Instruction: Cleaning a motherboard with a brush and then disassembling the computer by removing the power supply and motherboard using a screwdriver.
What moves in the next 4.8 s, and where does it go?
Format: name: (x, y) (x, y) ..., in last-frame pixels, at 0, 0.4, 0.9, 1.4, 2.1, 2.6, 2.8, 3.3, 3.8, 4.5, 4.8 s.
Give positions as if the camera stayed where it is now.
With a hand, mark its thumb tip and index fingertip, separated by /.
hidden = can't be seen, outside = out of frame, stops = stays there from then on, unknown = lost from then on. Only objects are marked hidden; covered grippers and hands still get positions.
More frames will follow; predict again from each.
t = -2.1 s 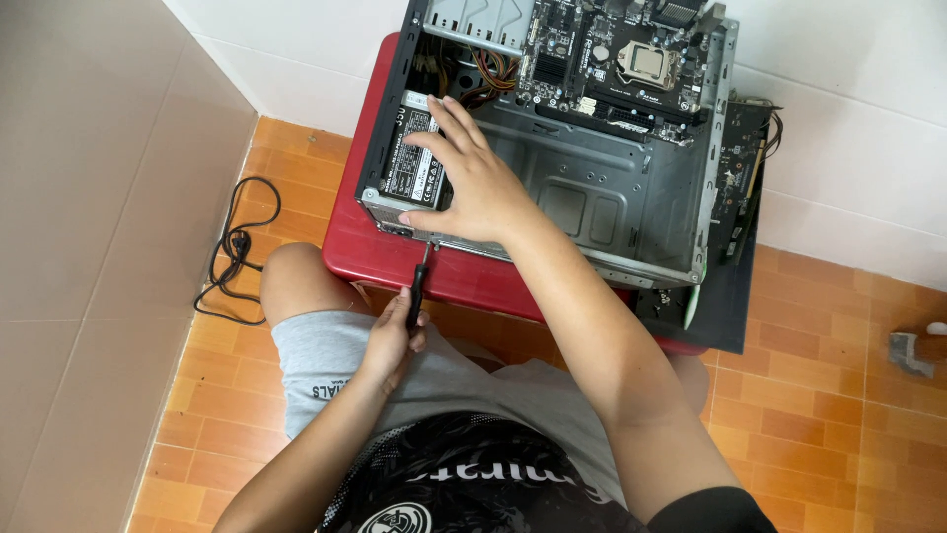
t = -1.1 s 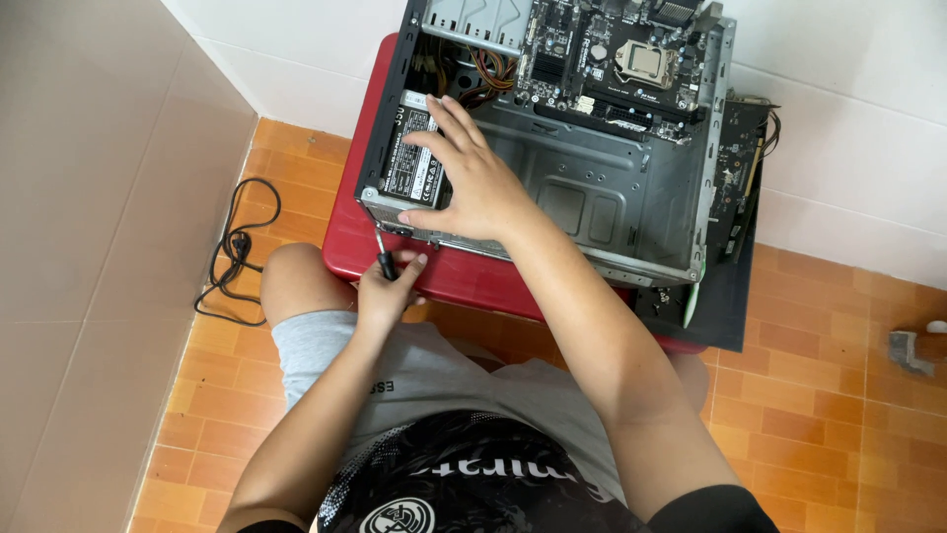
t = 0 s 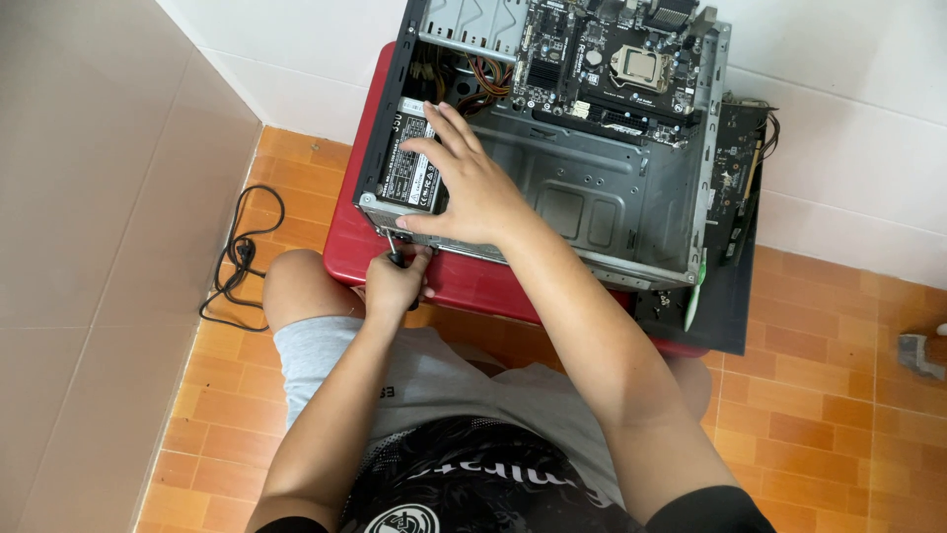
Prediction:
black-handled screwdriver: (397, 259) (402, 265) (381, 265) (383, 258) (399, 280) (436, 328) (440, 332) (433, 327) (410, 303) (379, 272) (377, 273)
small silver screw: hidden hidden (407, 247) (412, 242) (435, 271) (726, 296) (738, 286) (684, 311) hidden hidden hidden
left hand: (426, 257)/(424, 257) (426, 261)/(424, 260) (412, 257)/(415, 250) (409, 248)/(413, 242) (427, 274)/(430, 267) (459, 321)/(461, 315) (465, 326)/(465, 321) (453, 321)/(454, 315) (413, 307)/(417, 284) (380, 276)/(379, 271) (380, 275)/(380, 269)
right hand: (401, 228)/(404, 151) (404, 229)/(399, 160) (399, 253)/(410, 234) (407, 252)/(416, 237) (432, 278)/(440, 268) (732, 283)/(735, 292) (740, 288)/(751, 290) (692, 319)/(697, 318) (744, 284)/(750, 275) (434, 205)/(447, 210) (399, 239)/(403, 167)

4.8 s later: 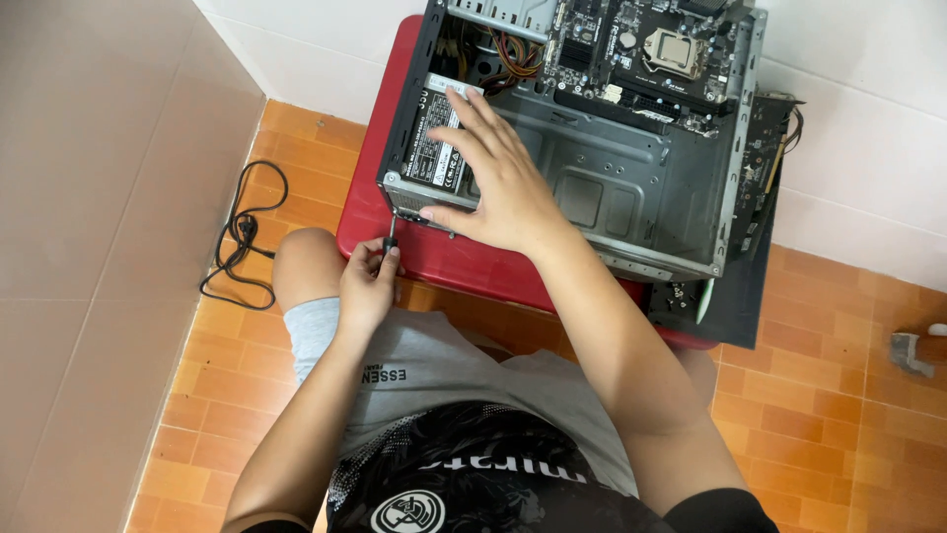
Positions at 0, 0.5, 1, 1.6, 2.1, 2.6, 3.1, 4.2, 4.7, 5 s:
left hand: (392, 250)/(392, 245) (393, 248)/(391, 245) (389, 239)/(392, 248) (374, 236)/(398, 240) (383, 235)/(390, 249) (386, 234)/(387, 245) (374, 228)/(397, 245) (384, 228)/(391, 245) (368, 227)/(400, 241) (383, 229)/(387, 245)
right hand: (422, 212)/(430, 137) (432, 212)/(425, 149) (429, 212)/(423, 150) stops

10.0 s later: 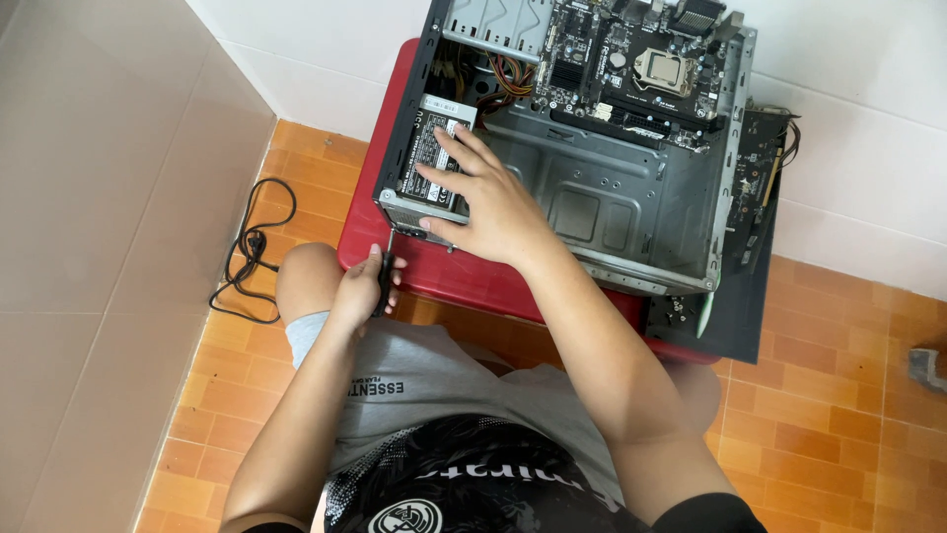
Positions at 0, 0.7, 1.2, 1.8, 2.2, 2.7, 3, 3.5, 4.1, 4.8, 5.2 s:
black-handled screwdriver: (386, 272) (386, 274) (383, 278) (381, 280) (381, 282) (396, 306) (401, 307) (404, 311) (442, 338) (460, 351) (460, 349)
small silver screw: hidden (394, 227) (397, 232) (395, 231) (392, 233) (415, 249) (423, 243) (424, 244) (567, 276) (711, 308) (694, 312)
left hand: (371, 243)/(400, 266) (382, 242)/(396, 251) (393, 232)/(392, 237) (390, 233)/(397, 238) (383, 231)/(396, 241) (411, 249)/(426, 258) (415, 243)/(433, 252) (414, 246)/(436, 254) (458, 294)/(475, 300) (478, 308)/(494, 322) (475, 304)/(493, 316)
right hand: (425, 226)/(417, 173) (426, 226)/(419, 170) (425, 228)/(418, 173) (423, 228)/(418, 174) (423, 228)/(418, 175) (418, 249)/(409, 228) (420, 253)/(419, 239) (424, 246)/(431, 240) (541, 255)/(546, 256) (710, 317)/(716, 315) (702, 325)/(704, 320)

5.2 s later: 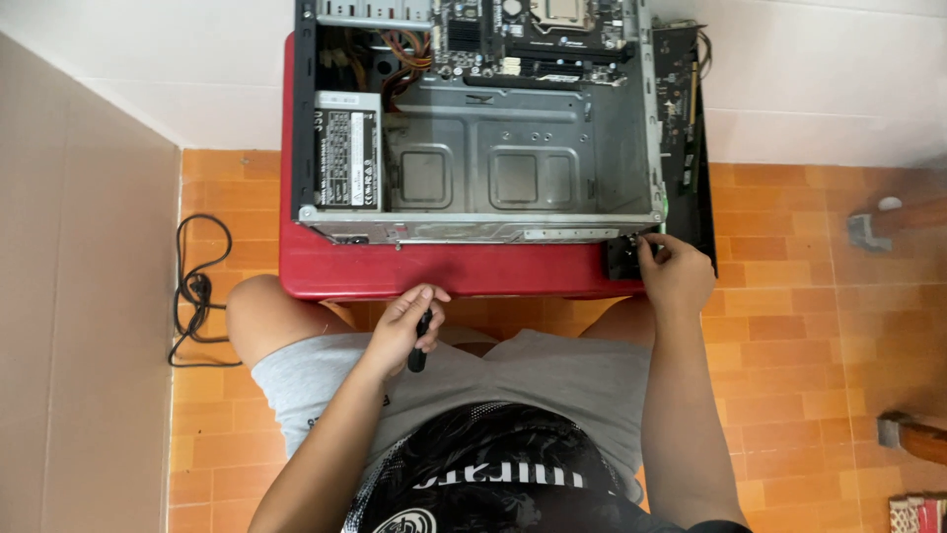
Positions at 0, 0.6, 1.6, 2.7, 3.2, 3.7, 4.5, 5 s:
black-handled screwdriver: (422, 335) (429, 335) (486, 272) (540, 167) (533, 164) (529, 156) (537, 146) (555, 138)
grey power supply unit: (348, 152) (348, 152) (348, 152) (346, 131) (352, 127) (351, 126) (357, 132) (424, 135)
left hand: (425, 287)/(447, 294) (437, 296)/(457, 300) (459, 288)/(470, 235) (348, 221)/(361, 145) (363, 253)/(364, 141) (364, 186)/(361, 72) (375, 184)/(395, 87) (424, 170)/(418, 83)
right hand: (648, 247)/(648, 242) (690, 213)/(689, 218) (485, 280)/(487, 254) (519, 173)/(531, 192) (520, 172)/(529, 185) (516, 164)/(531, 175) (518, 156)/(531, 165) (529, 146)/(544, 157)

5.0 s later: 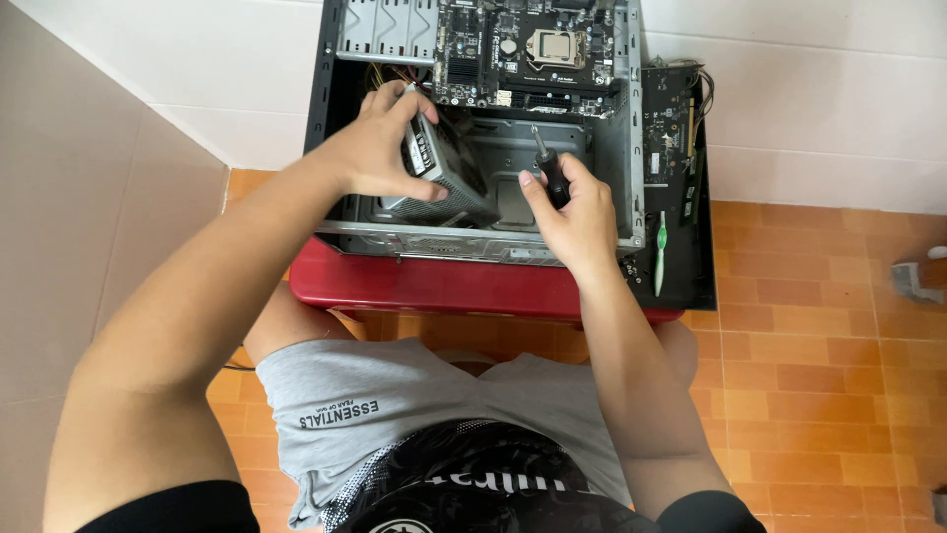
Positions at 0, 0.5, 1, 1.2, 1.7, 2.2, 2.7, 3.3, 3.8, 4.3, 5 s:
black-handled screwdriver: (552, 172) (556, 173) (546, 175) (546, 172) (528, 180) (530, 184) (554, 158) (559, 137) (582, 146) (571, 153) (571, 147)
grey power supply unit: (436, 166) (474, 163) (465, 171) (459, 176) (466, 171) (472, 175) (474, 175) (479, 175) (478, 177) (480, 173) (491, 173)
left hand: (431, 198)/(429, 119) (471, 183)/(439, 116) (437, 225)/(423, 120) (422, 238)/(414, 130) (439, 235)/(432, 134) (439, 238)/(438, 136) (456, 239)/(444, 140) (486, 239)/(505, 140) (506, 234)/(520, 125) (505, 225)/(515, 124) (529, 217)/(518, 127)
right hand: (526, 179)/(541, 190) (529, 179)/(545, 187) (533, 180)/(541, 200) (537, 177)/(539, 200) (524, 190)/(541, 184) (527, 194)/(543, 189) (569, 156)/(547, 188) (561, 130)/(564, 121) (588, 119)/(586, 135) (565, 129)/(575, 151) (555, 124)/(566, 137)

